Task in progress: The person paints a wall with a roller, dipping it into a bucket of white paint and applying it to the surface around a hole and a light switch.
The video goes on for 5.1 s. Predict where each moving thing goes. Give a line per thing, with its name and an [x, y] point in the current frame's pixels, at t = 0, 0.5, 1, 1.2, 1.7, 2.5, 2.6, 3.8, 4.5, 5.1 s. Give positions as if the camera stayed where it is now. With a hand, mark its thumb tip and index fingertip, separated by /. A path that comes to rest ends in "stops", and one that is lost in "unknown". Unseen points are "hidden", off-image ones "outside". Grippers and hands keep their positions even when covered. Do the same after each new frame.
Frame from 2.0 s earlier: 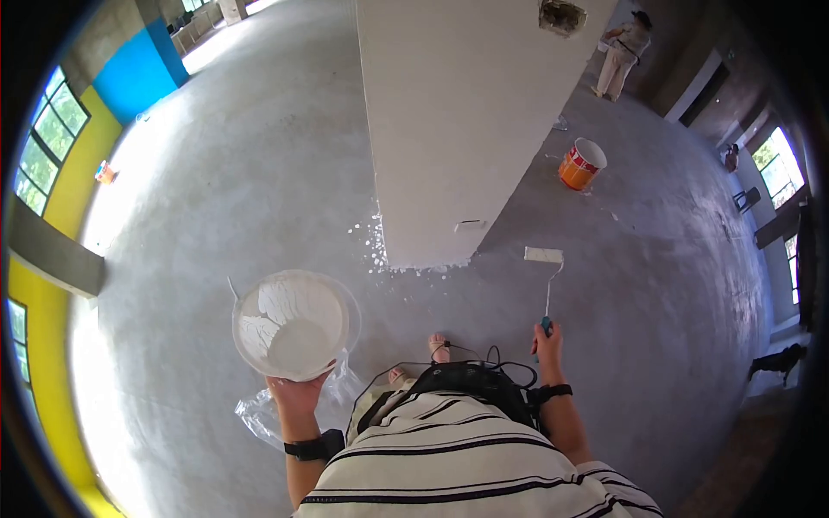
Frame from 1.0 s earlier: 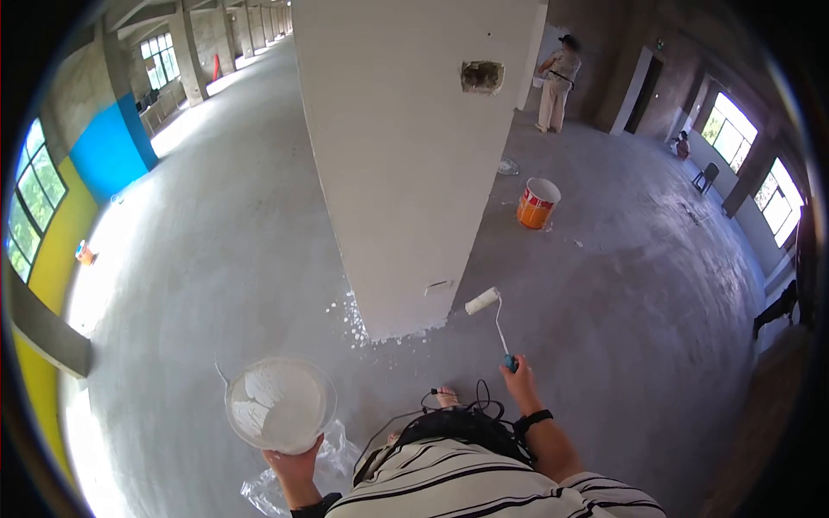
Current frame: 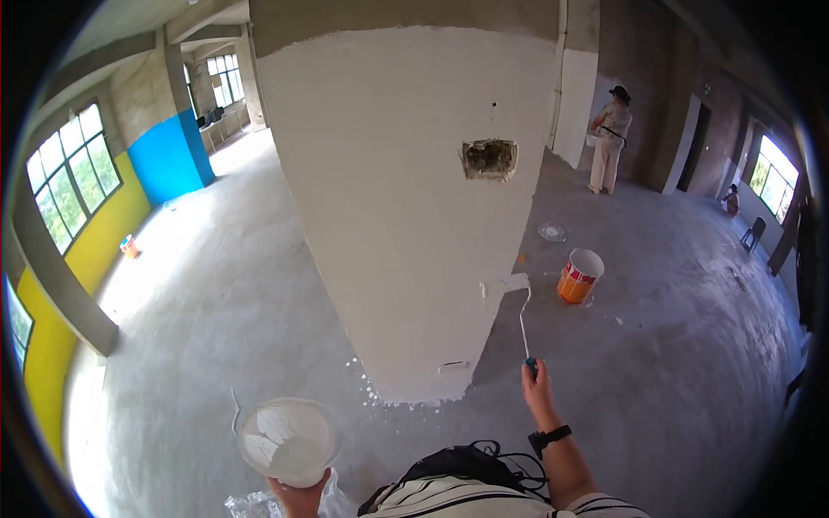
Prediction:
small white paint bucket: [288, 442] [290, 449] [291, 449] [291, 449] [296, 444] [295, 445] [297, 442] [341, 433] [336, 428] [337, 417]
paint roller with teal handle: [522, 317] [503, 254] [492, 304] [499, 246] [491, 288] [486, 269] [483, 290] [369, 430] [374, 425] [387, 411]
left hand: [267, 467]/[285, 449] [274, 477]/[287, 456] [270, 475]/[289, 456] [272, 473]/[289, 455] [270, 471]/[288, 446] [321, 474]/[284, 449] [314, 472]/[290, 451] [279, 444]/[299, 426] [283, 441]/[302, 421] [293, 429]/[313, 412]
right hand: [523, 367]/[529, 363] [499, 303]/[504, 302] [489, 344]/[494, 344] [494, 298]/[495, 301] [488, 334]/[493, 332] [483, 318]/[492, 313] [482, 332]/[491, 327] [433, 439]/[406, 424] [445, 439]/[422, 421] [457, 427]/[434, 441]

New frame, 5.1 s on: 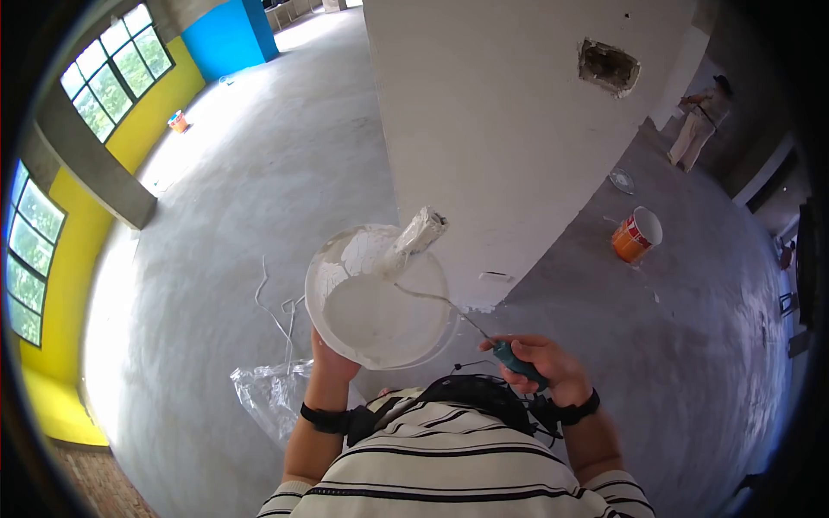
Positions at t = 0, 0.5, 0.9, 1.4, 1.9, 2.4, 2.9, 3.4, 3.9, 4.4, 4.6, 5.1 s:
small white paint bucket: [380, 297] [362, 297] [329, 311] [336, 313] [342, 311] [344, 312] [346, 311] [344, 312] [344, 314] [341, 316] stops
paint roller with teal handle: [443, 300] [534, 230] [618, 171] [579, 221] [615, 164] [560, 246] [603, 149] [544, 245] [579, 148] [532, 234] [531, 239] [561, 117]
left hand: [327, 303]/[355, 287] [327, 315]/[353, 297] [301, 336]/[324, 316] [303, 338]/[330, 318] [309, 334]/[337, 316] [313, 338]/[336, 318] [315, 334]/[342, 316] [311, 338]/[337, 319] [315, 337]/[339, 320] [310, 341]/[335, 323] stops
right hand: [514, 339]/[483, 348] [542, 298]/[545, 291] [610, 220]/[604, 224] [569, 263]/[569, 266] [604, 212]/[601, 219] [554, 280]/[554, 289] [589, 203]/[585, 209] [535, 281]/[536, 286] [571, 201]/[569, 205] [521, 270]/[527, 273] [523, 275]/[523, 281] [549, 173]/[547, 179]

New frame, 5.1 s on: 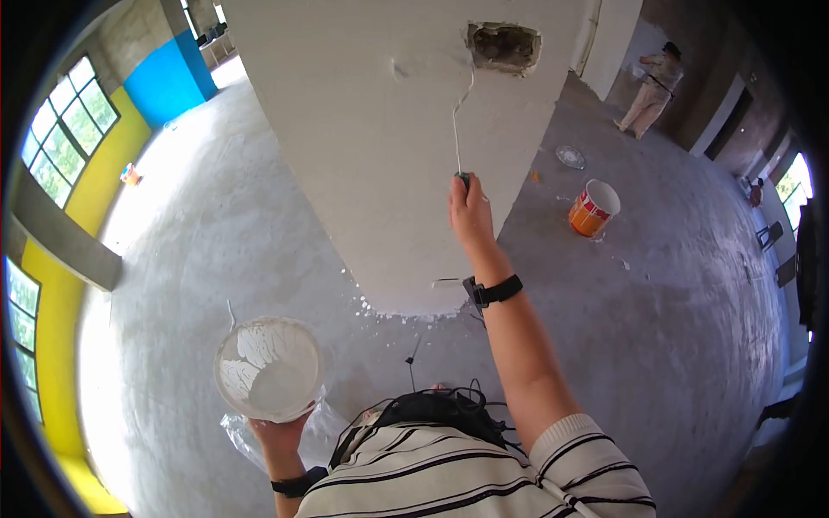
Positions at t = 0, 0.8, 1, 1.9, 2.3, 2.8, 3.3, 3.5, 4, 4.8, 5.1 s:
small white paint bucket: [269, 369] [272, 370] [271, 371] [273, 364] [275, 329] [305, 331] [308, 333] [307, 335] [306, 340] [310, 324] [302, 317]
paint roller with teal handle: [456, 117] [459, 221] [450, 143] [463, 257] [432, 259] [325, 337] [323, 344] [321, 347] [314, 348] [337, 333] [346, 323]
left hand: [246, 396]/[267, 375] [248, 396]/[270, 375] [247, 396]/[270, 375] [245, 391]/[269, 369] [232, 337]/[252, 320] [240, 328]/[265, 312] [247, 330]/[268, 317] [242, 330]/[265, 315] [236, 328]/[265, 311] [256, 322]/[274, 303] [259, 324]/[279, 309]
right hand: [451, 181]/[453, 187] [459, 269]/[461, 274] [452, 206]/[454, 211] [468, 305]/[465, 313] [440, 331]/[440, 325] [386, 381]/[367, 354] [386, 384]/[358, 351] [395, 390]/[359, 354] [372, 384]/[358, 359] [402, 367]/[382, 370] [404, 372]/[387, 363]

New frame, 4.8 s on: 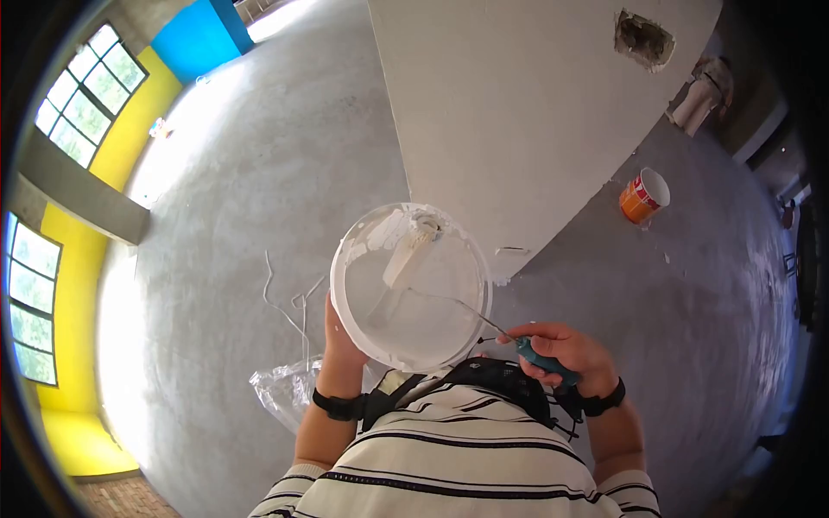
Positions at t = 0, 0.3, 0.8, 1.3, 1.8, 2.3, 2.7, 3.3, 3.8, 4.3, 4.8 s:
small white paint bucket: [411, 287] [397, 278] [387, 277] [332, 291] [326, 303] [326, 300] [332, 298] stops
paint roller with teal handle: [453, 300] [464, 289] [488, 244] [541, 123] [502, 180] [543, 94] [523, 176] [579, 92] [531, 199] [532, 83] [502, 189]
left hand: [344, 283]/[366, 261] [344, 285]/[368, 267] [338, 285]/[361, 265] [298, 313]/[320, 293] [287, 327]/[313, 305] [289, 324]/[316, 303] stops
right hand: [530, 341]/[501, 343] [530, 347]/[505, 335] [520, 328]/[519, 297] [535, 189]/[544, 174] [498, 226]/[499, 226] [534, 158]/[529, 157] [516, 223]/[518, 222] [566, 156]/[559, 153] [525, 241]/[526, 241] [529, 152]/[523, 150] [495, 236]/[498, 235]

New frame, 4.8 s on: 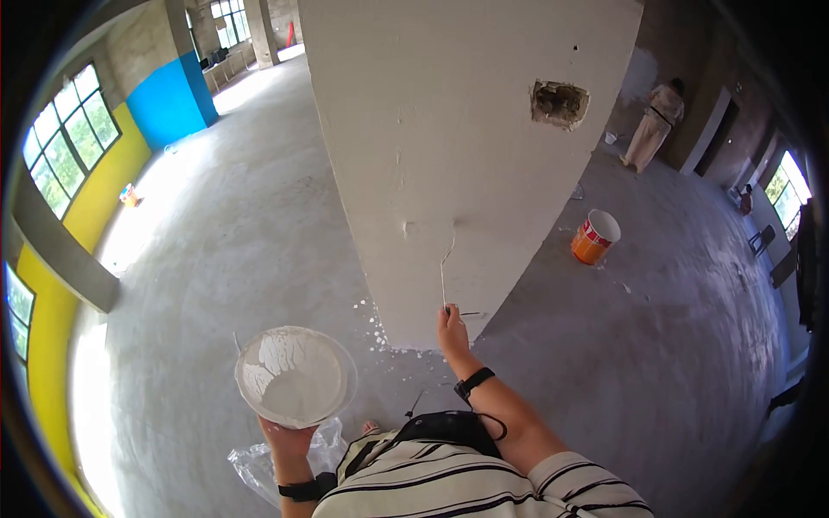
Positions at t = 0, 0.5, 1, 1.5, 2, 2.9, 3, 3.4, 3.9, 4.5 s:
paint roller with teal handle: [443, 264] [429, 173] [429, 223] [429, 277] [428, 255] [400, 251] [401, 265] [405, 300] [408, 234] [419, 293]
right hand: [440, 309]/[444, 307] [427, 241]/[429, 237] [425, 273]/[424, 283] [426, 316]/[427, 325] [423, 302]/[420, 314] [405, 291]/[401, 308] [406, 303]/[402, 320] [409, 329]/[405, 349] [410, 283]/[402, 306] [421, 328]/[419, 347]

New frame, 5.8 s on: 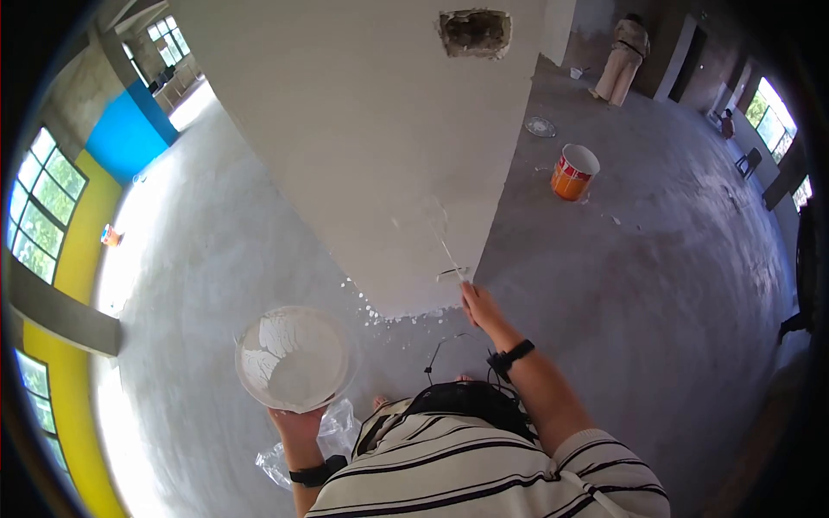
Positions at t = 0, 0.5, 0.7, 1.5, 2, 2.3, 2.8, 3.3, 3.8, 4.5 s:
small white paint bucket: [294, 359] [297, 358] [297, 362] [272, 438] [281, 421] [322, 403] [515, 314] [575, 272] [571, 197] [597, 184]
paint roller with teal handle: [443, 242] [580, 304] [590, 288] [490, 138] [530, 226] [602, 239] [657, 241] [659, 224] [651, 173] [636, 132]
left hand: [267, 384]/[291, 362] [258, 391]/[294, 362] [262, 398]/[295, 368] [255, 477]/[269, 446] [260, 463]/[277, 430] [283, 442]/[314, 407] [466, 356]/[486, 331] [547, 303]/[554, 285] [545, 211]/[554, 209] [598, 201]/[592, 193]
right hand: [462, 282]/[465, 304] [577, 344]/[571, 363] [583, 325]/[577, 343] [493, 183]/[492, 208] [545, 273]/[543, 297] [596, 295]/[596, 310] [659, 294]/[660, 303] [663, 264]/[664, 270] [663, 213]/[662, 211] [655, 155]/[654, 156]

